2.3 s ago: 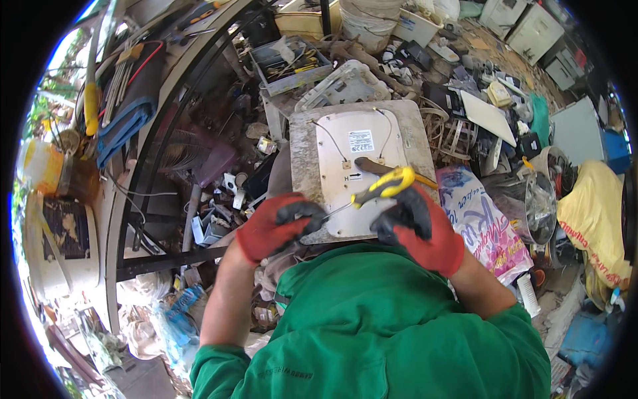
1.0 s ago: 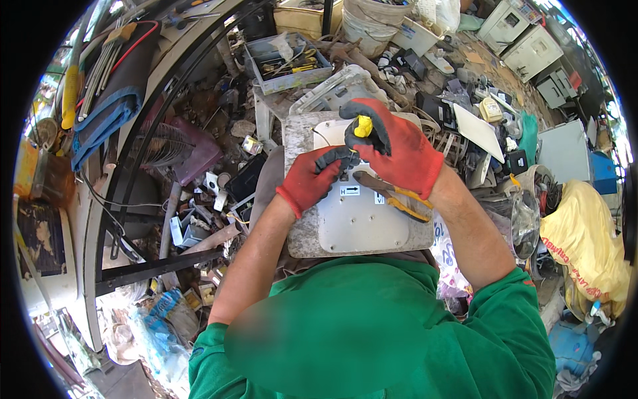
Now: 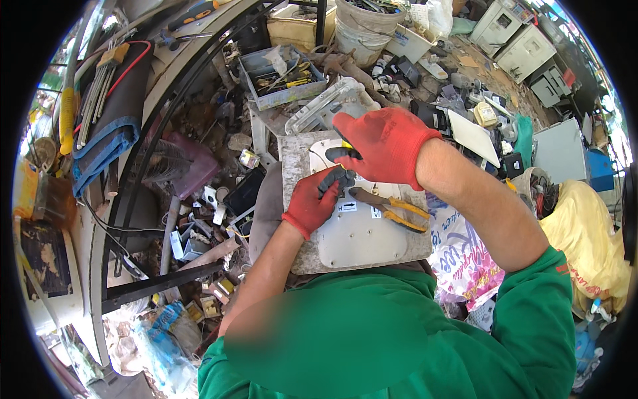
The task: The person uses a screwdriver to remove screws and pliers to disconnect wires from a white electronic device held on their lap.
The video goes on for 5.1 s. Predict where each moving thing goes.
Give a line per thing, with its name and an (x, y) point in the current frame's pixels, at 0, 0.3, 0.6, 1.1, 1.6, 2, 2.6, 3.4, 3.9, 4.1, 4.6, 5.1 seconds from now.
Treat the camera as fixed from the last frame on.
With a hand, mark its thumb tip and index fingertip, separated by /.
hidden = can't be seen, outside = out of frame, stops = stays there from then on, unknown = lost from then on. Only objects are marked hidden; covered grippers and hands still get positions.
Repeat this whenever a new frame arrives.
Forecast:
yellow and black screwdriver: (349, 150) (343, 169) (346, 163) hidden hidden hidden hidden hidden hidden hidden hidden hidden
left hand: (337, 187)/(342, 170) (334, 192)/(337, 182) (336, 192)/(339, 182) (336, 192)/(331, 187) (334, 192)/(329, 190) (336, 190)/(329, 186) (330, 192)/(328, 187) (330, 186)/(329, 183) (336, 179)/(331, 180) (330, 177)/(327, 169) stops
right hand: (343, 160)/(355, 134) (338, 177)/(340, 148) (349, 180)/(330, 154) (345, 187)/(329, 159) (351, 191)/(323, 170) (346, 185)/(327, 161) (349, 183)/(320, 168) (352, 173)/(330, 162) (352, 178)/(331, 159) (346, 184)/(322, 168) (345, 184)/(319, 160) (343, 183)/(319, 160)

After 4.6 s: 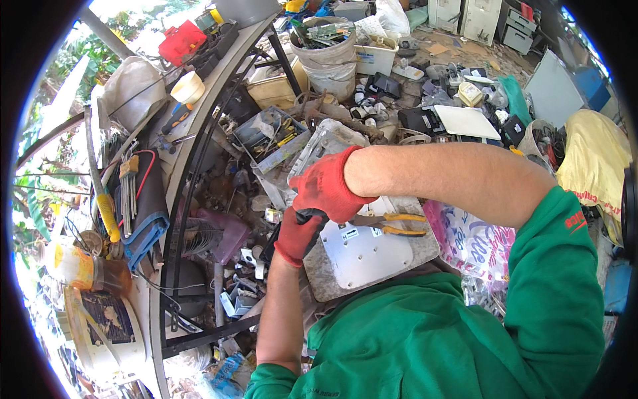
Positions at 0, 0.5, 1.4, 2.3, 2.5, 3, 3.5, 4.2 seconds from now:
yellow and black screwdriver: hidden hidden hidden (392, 151) (467, 168) hidden hidden hidden
left hand: (326, 212)/(322, 204) (329, 215)/(323, 206) (337, 217)/(330, 212) (340, 228)/(334, 223) (333, 230)/(328, 224) (324, 232)/(323, 226) stops
right hand: (333, 217)/(309, 205) (332, 217)/(309, 205) (332, 210)/(316, 192) (397, 167)/(390, 139) (456, 173)/(458, 164) (425, 233)/(422, 224) (428, 251)/(423, 239) (421, 245)/(415, 236)

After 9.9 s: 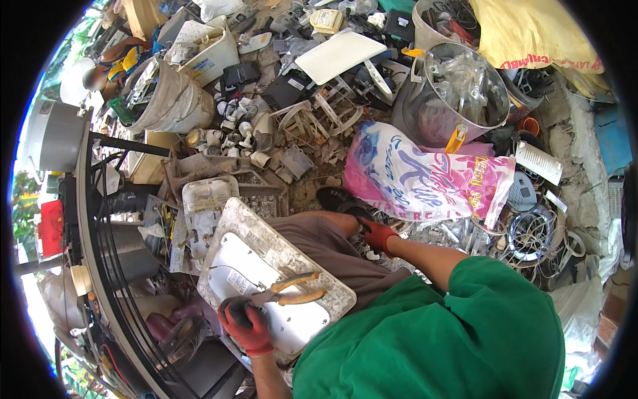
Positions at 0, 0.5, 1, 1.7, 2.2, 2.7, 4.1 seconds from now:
right hand: (365, 232)/(360, 217) (362, 235)/(357, 219) (361, 234)/(357, 218) (357, 229)/(351, 213) (357, 228)/(347, 213) (352, 219)/(337, 212) (363, 244)/(364, 239)

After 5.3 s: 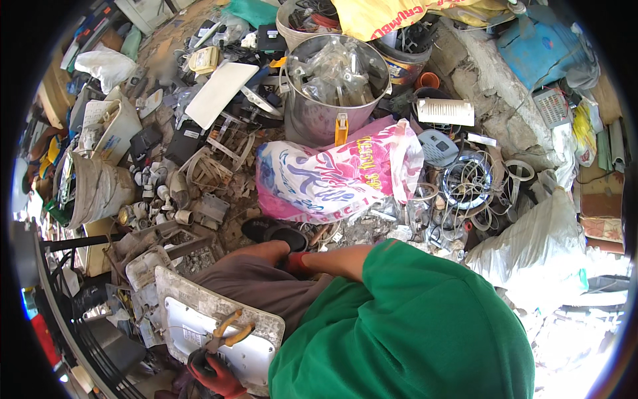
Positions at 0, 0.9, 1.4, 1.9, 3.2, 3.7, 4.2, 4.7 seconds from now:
left hand: (208, 356)/(202, 353) (208, 357)/(204, 355) (209, 359)/(205, 356) (210, 361)/(206, 358) (210, 358)/(200, 356) (213, 368)/(203, 364) outside outside
right hand: (287, 272)/(286, 268) (259, 239)/(260, 237) (259, 245)/(260, 242) (280, 245)/(269, 242) (284, 256)/(274, 239) (289, 250)/(284, 240) (280, 239)/(276, 236) (275, 235)/(270, 232)

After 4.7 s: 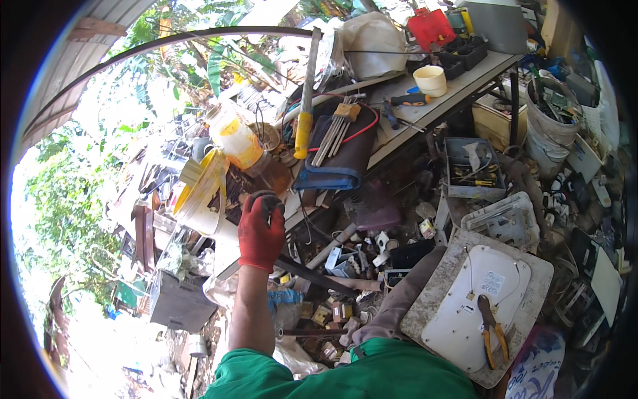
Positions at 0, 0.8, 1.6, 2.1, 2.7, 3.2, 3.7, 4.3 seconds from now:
yellow and black screwdriver: hidden hidden (549, 307) (489, 259) (481, 265) (480, 265) hidden hidden
left hand: (277, 209)/(274, 197) (251, 201)/(247, 186) (469, 304)/(480, 294) (468, 284)/(479, 279) (468, 280)/(479, 271) (469, 280)/(480, 272) (468, 286)/(474, 283) (471, 290)/(480, 287)
right hand: (503, 341)/(504, 335) (500, 355)/(503, 347) (493, 310)/(496, 298) (482, 273)/(479, 243) (478, 265)/(475, 238) (476, 265)/(474, 238) (473, 273)/(484, 258) (478, 286)/(476, 267)

